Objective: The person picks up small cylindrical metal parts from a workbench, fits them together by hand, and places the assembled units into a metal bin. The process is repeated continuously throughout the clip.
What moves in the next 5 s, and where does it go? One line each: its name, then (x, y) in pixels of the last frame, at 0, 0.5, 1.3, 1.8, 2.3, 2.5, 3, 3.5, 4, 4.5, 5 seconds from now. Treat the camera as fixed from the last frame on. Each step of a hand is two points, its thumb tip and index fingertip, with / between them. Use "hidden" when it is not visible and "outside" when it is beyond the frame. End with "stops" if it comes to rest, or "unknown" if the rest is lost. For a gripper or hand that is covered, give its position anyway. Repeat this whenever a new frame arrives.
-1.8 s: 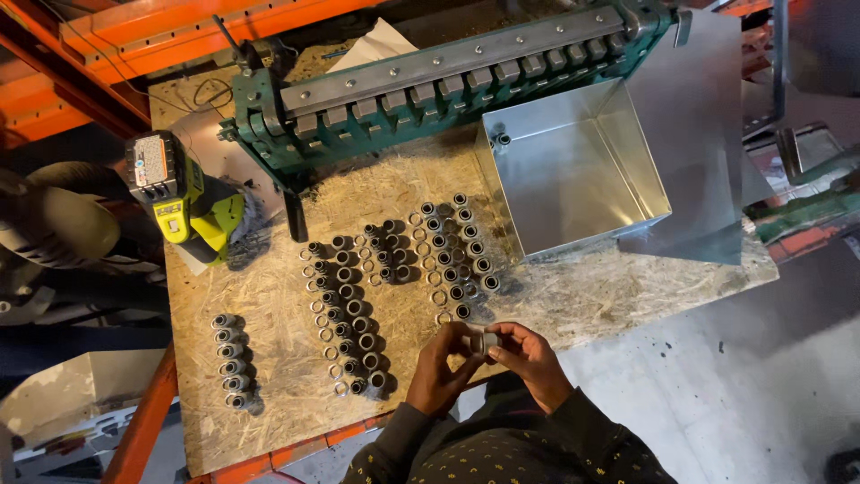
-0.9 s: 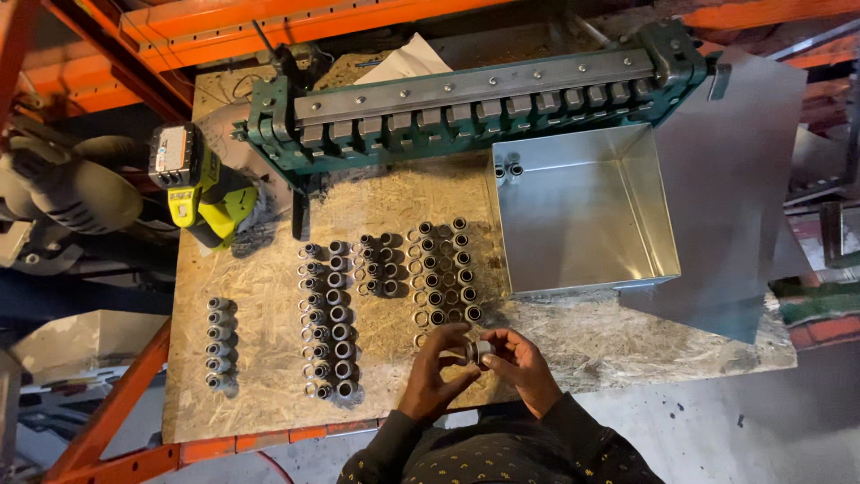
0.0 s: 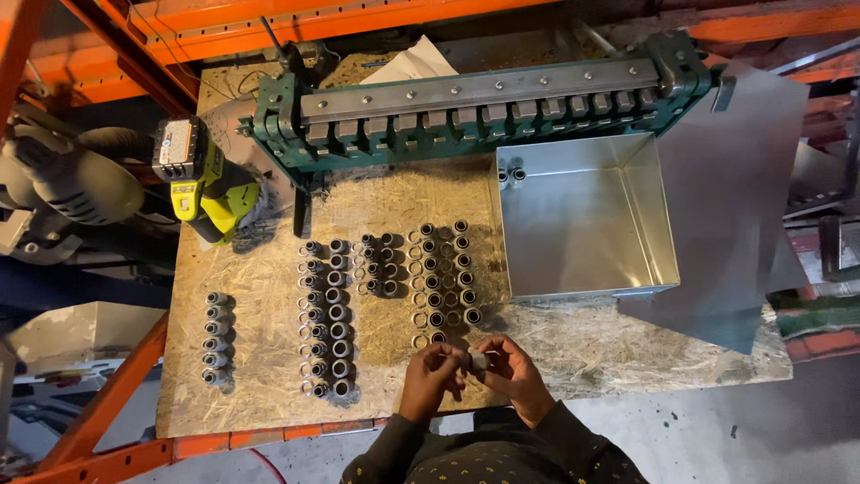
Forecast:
cylindrical metal fitting: (476, 362) (498, 348) (480, 339) (478, 337) stops
cylindrical metal fitting: (519, 175) (519, 175) (519, 175) (519, 175) (519, 175) (519, 175) (519, 175) (519, 175) (541, 180) (460, 362) (448, 369)
thin metal locknut ring: (464, 360) (454, 359) (459, 344) (455, 338) stops
left hand: (465, 352)/(464, 363) (464, 366)/(458, 353) (469, 384)/(464, 341) (469, 376)/(456, 338) (467, 377)/(462, 334) (468, 377)/(462, 338) (464, 377)/(460, 346) (452, 376)/(452, 371) (438, 383)/(439, 376) (460, 374)/(448, 349) (438, 383)/(429, 368)
right hand: (481, 372)/(483, 354) (481, 362)/(491, 335) (478, 351)/(484, 331) (477, 350)/(482, 328) (476, 346)/(483, 326) (476, 346)/(483, 326) (497, 331)/(502, 307) (529, 193)/(543, 165) (530, 188)/(543, 167) (467, 371)/(464, 354) (454, 381)/(453, 361)

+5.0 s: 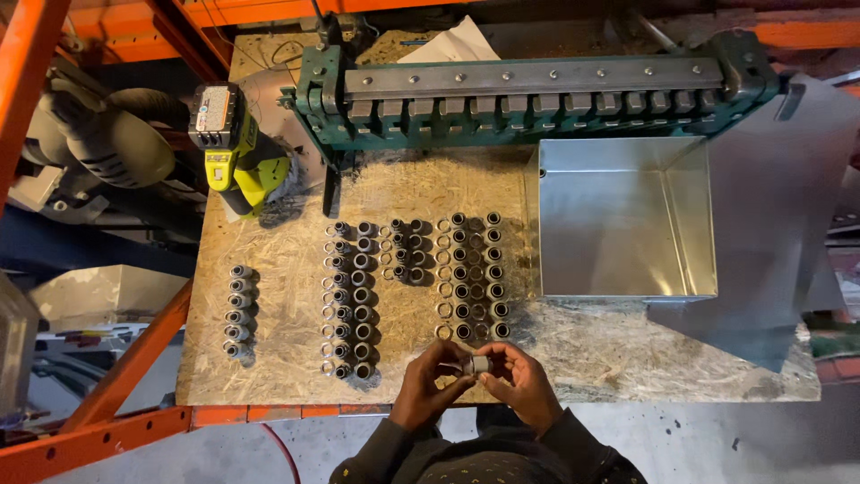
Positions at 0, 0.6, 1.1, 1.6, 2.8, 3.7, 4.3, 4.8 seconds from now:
thin metal locknut ring: (469, 364) (465, 363) (467, 367) (465, 372) (446, 367) (445, 355) stops
left hand: (466, 378)/(458, 362) (461, 372)/(456, 352) (453, 366)/(453, 350) (450, 362)/(454, 346) (458, 375)/(452, 363) (442, 373)/(447, 350) (440, 375)/(444, 347) (435, 375)/(441, 352)
right hand: (482, 377)/(479, 356) (478, 376)/(477, 355) (477, 378)/(478, 358) (477, 380)/(477, 360) (475, 388)/(478, 370) (461, 365)/(474, 344) (466, 368)/(480, 342) (567, 239)/(579, 240)

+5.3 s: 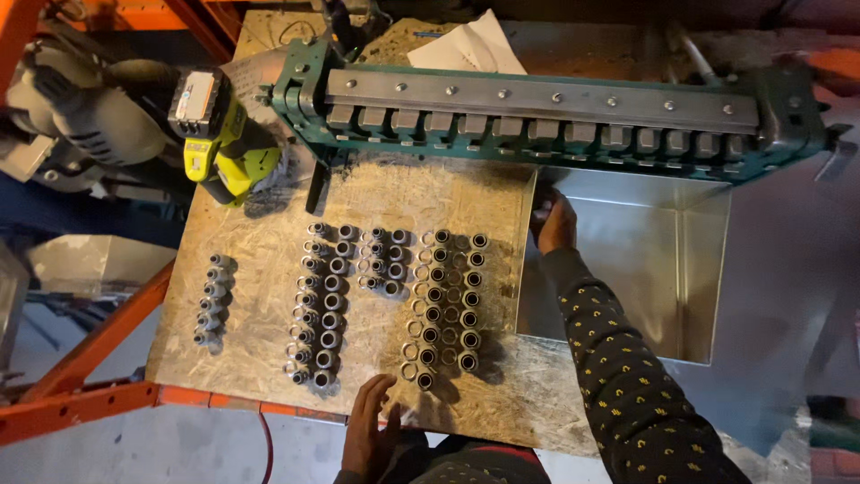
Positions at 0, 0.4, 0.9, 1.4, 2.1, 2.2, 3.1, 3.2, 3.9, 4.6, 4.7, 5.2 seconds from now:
cylindrical metal fitting: (544, 202) (541, 283) (456, 424) (459, 423) (465, 427) (466, 422) (460, 424) (461, 427) (497, 418) (476, 400) (472, 393) (465, 387)
thin metal locknut ring: hidden (533, 281) (454, 415) (458, 413) (461, 414) (461, 410) (454, 412) (456, 414) (458, 400) (446, 380) stops
left hand: (396, 405)/(396, 380) (433, 403)/(436, 376) (452, 435)/(453, 413) (444, 422)/(448, 398) (456, 412)/(456, 387) (461, 430)/(464, 395) (454, 415)/(454, 409) (456, 432)/(459, 405) (447, 419)/(460, 402) (452, 428)/(454, 402) (453, 428)/(453, 401) (448, 429)/(453, 387)
right hand: (543, 208)/(540, 186) (540, 288)/(535, 269) (460, 426)/(461, 404) (464, 428)/(467, 406) (466, 422)/(468, 397) (469, 421)/(469, 396) (463, 425)/(467, 398) (466, 424)/(467, 398) (485, 415)/(489, 392) (472, 402)/(480, 379) (466, 397)/(476, 375) (462, 390)/(476, 370)

